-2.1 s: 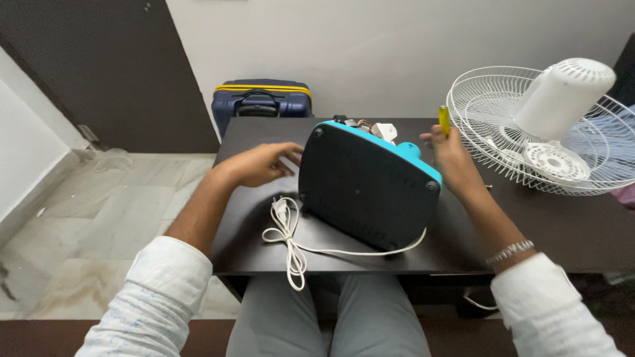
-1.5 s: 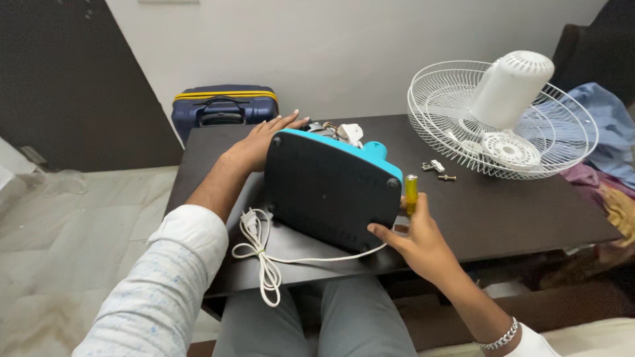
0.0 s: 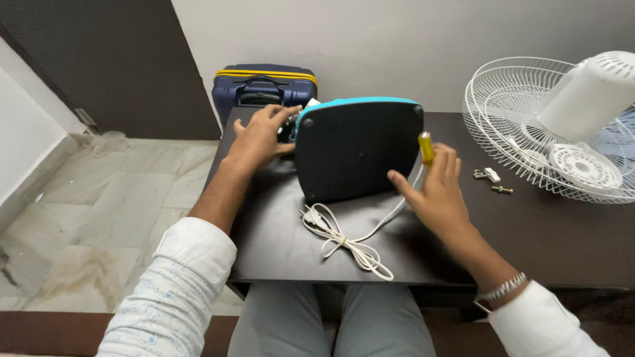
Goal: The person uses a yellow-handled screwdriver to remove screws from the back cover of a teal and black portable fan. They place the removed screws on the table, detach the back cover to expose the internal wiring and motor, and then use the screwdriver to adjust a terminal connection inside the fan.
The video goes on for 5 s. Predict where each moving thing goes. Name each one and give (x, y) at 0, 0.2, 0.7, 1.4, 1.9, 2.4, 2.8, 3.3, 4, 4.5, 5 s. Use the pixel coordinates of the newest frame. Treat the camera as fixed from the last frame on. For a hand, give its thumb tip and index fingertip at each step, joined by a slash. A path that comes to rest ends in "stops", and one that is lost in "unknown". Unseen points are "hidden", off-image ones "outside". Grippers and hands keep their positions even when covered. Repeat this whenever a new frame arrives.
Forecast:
teal and black fan base: (359, 149) (360, 148) (357, 148) (352, 150) (352, 152) (349, 151) (350, 148) (353, 148) (356, 158) (359, 164) (362, 164)
yellow-handled screwdriver: (427, 152) (381, 203) (402, 250) (440, 164) (429, 140) (434, 123) (476, 104) (365, 192) (358, 215) (361, 215) (361, 207)
white power cord with plug: (343, 241) (343, 241) (381, 270) (417, 189) (425, 161) (422, 151) (435, 156) stops
left hand: (299, 149)/(297, 110) (292, 115)/(285, 97) (313, 179)/(306, 135) (304, 177)/(295, 130) (303, 179)/(294, 136) (309, 176)/(294, 134) (314, 159)/(295, 123) (314, 154)/(303, 125) (313, 159)/(302, 129) (302, 152)/(304, 131) (295, 148)/(305, 130)
right hand: (389, 175)/(429, 147) (367, 234)/(389, 217) (417, 263)/(396, 247) (421, 177)/(449, 182) (427, 162)/(440, 153) (431, 137)/(447, 135) (460, 105)/(463, 106) (349, 181)/(355, 180) (332, 220)/(351, 203) (338, 216)/(356, 208) (349, 209)/(360, 201)

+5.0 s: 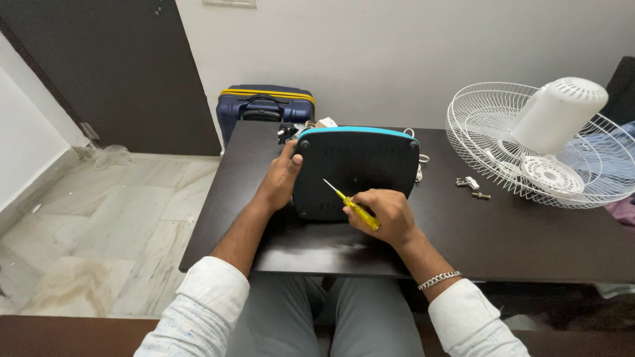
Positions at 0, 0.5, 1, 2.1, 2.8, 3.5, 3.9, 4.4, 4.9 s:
yellow-handled screwdriver: (355, 207) (354, 190) (334, 179) (324, 179) (319, 176) (303, 168) (299, 168) (302, 169) (303, 167)
left hand: (298, 155)/(306, 142) (294, 150)/(310, 135) (310, 155)/(309, 130) (311, 155)/(310, 132) (314, 160)/(311, 136) (302, 153)/(309, 145) stops
right hand: (345, 209)/(355, 202) (343, 190)/(354, 184) (324, 179)/(334, 174) (318, 180)/(321, 170) (313, 178)/(320, 169) (290, 198)/(301, 187) (292, 194)/(298, 183) (305, 190)/(299, 180) (294, 194)/(290, 183)

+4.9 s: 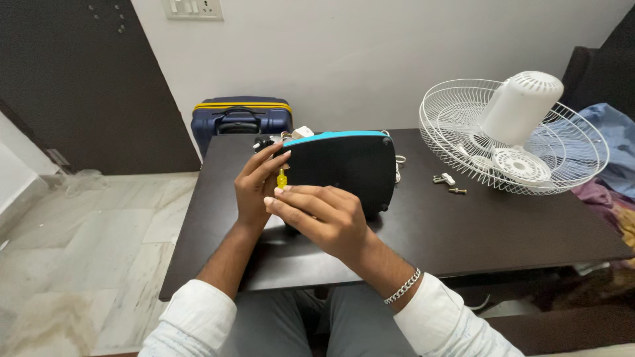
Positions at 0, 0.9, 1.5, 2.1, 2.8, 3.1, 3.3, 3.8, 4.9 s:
right hand: (275, 209)/(270, 198) (281, 203)/(272, 193) (273, 212)/(261, 196) (270, 214)/(261, 201) (268, 220)/(261, 205) (278, 210)/(267, 197) (276, 209)/(265, 201) (282, 211)/(268, 202) (273, 216)/(272, 203)

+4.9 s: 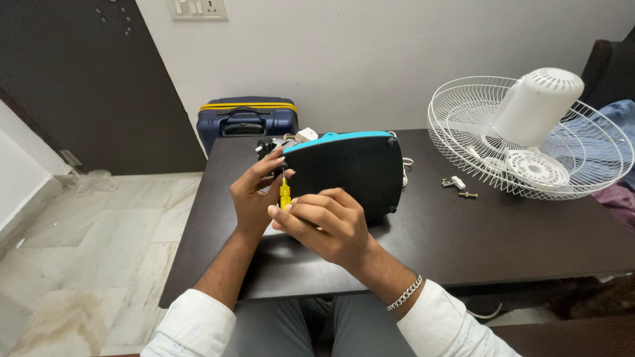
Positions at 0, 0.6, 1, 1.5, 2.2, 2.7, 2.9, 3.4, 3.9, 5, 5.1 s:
yellow-handled screwdriver: (285, 193) (283, 196) (283, 187) (281, 188) (273, 195) (271, 198) (267, 191) (267, 191) (270, 187) (293, 200) (301, 190)
left hand: (287, 172)/(283, 158) (284, 171)/(285, 164) (284, 170)/(287, 163) (281, 169)/(283, 157) stops
right hand: (272, 224)/(270, 212) (272, 224)/(266, 216) (277, 216)/(271, 209) (281, 214)/(266, 209) (266, 214)/(251, 207) (256, 221)/(246, 208) (260, 211)/(243, 207) (256, 218)/(240, 212) (261, 216)/(244, 213) (278, 200)/(284, 190) (278, 185)/(284, 175)

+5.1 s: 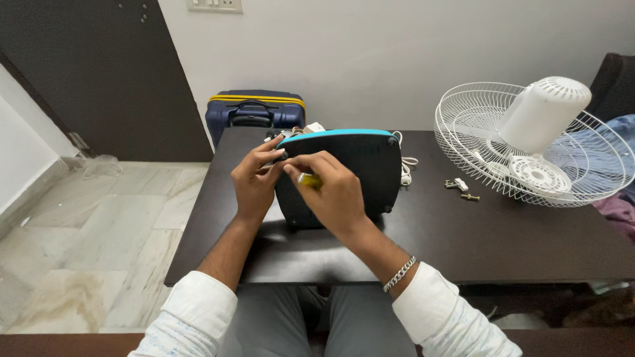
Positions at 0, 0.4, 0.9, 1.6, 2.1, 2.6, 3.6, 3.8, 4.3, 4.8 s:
teal and black fan base: (346, 171) (348, 173) (351, 175) (342, 176) (340, 178) (339, 177) (337, 178) (333, 179) (331, 180) (327, 178)
yellow-handled screwdriver: (310, 180) (310, 174) (312, 168) (352, 189) (464, 218) (468, 218) (414, 197) (408, 203) (417, 198) (423, 193)
black rubber foot with screw: (284, 157) (287, 157) (288, 155) (331, 185) (449, 213) (454, 215) (456, 219) (457, 220) hidden hidden
left hand: (286, 159)/(282, 152) (288, 162)/(286, 151) (285, 159)/(284, 150) (296, 170)/(286, 167) (287, 166)/(278, 163) (278, 163)/(266, 161) (284, 158)/(278, 138) (279, 155)/(273, 139) (285, 149)/(274, 134) (382, 165)/(386, 140)
right hand: (288, 174)/(294, 165) (286, 168)/(292, 153) (288, 164)/(291, 149) (331, 191)/(333, 181) (448, 222)/(455, 211) (456, 222)/(458, 212) (396, 195)/(402, 185) (390, 198)/(396, 189) (399, 193)/(401, 184) (419, 187)/(416, 187)

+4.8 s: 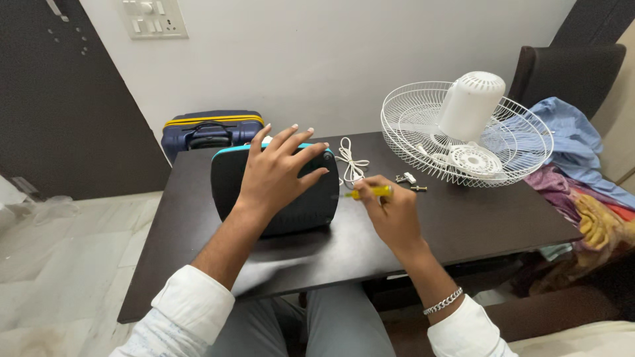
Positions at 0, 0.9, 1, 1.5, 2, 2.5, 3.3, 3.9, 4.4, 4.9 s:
yellow-handled screwdriver: (365, 192) (361, 190) (361, 189) (359, 192) (350, 192) (347, 191) (338, 173) stops
left hand: (324, 171)/(322, 147) (331, 168)/(329, 157) (332, 168)/(329, 158) (333, 169)/(329, 159) (330, 168)/(329, 158) (332, 169)/(334, 164) (335, 167)/(334, 162) (337, 166)/(335, 161) (334, 164)/(333, 155) (337, 168)/(338, 162)
right hand: (360, 187)/(359, 187) (344, 180)/(354, 177) (344, 180)/(353, 176) (343, 183)/(353, 181) (335, 182)/(344, 179) (330, 183)/(342, 177) (334, 187)/(337, 170) (336, 190)/(343, 172) (335, 201)/(341, 182) (342, 193)/(338, 181)

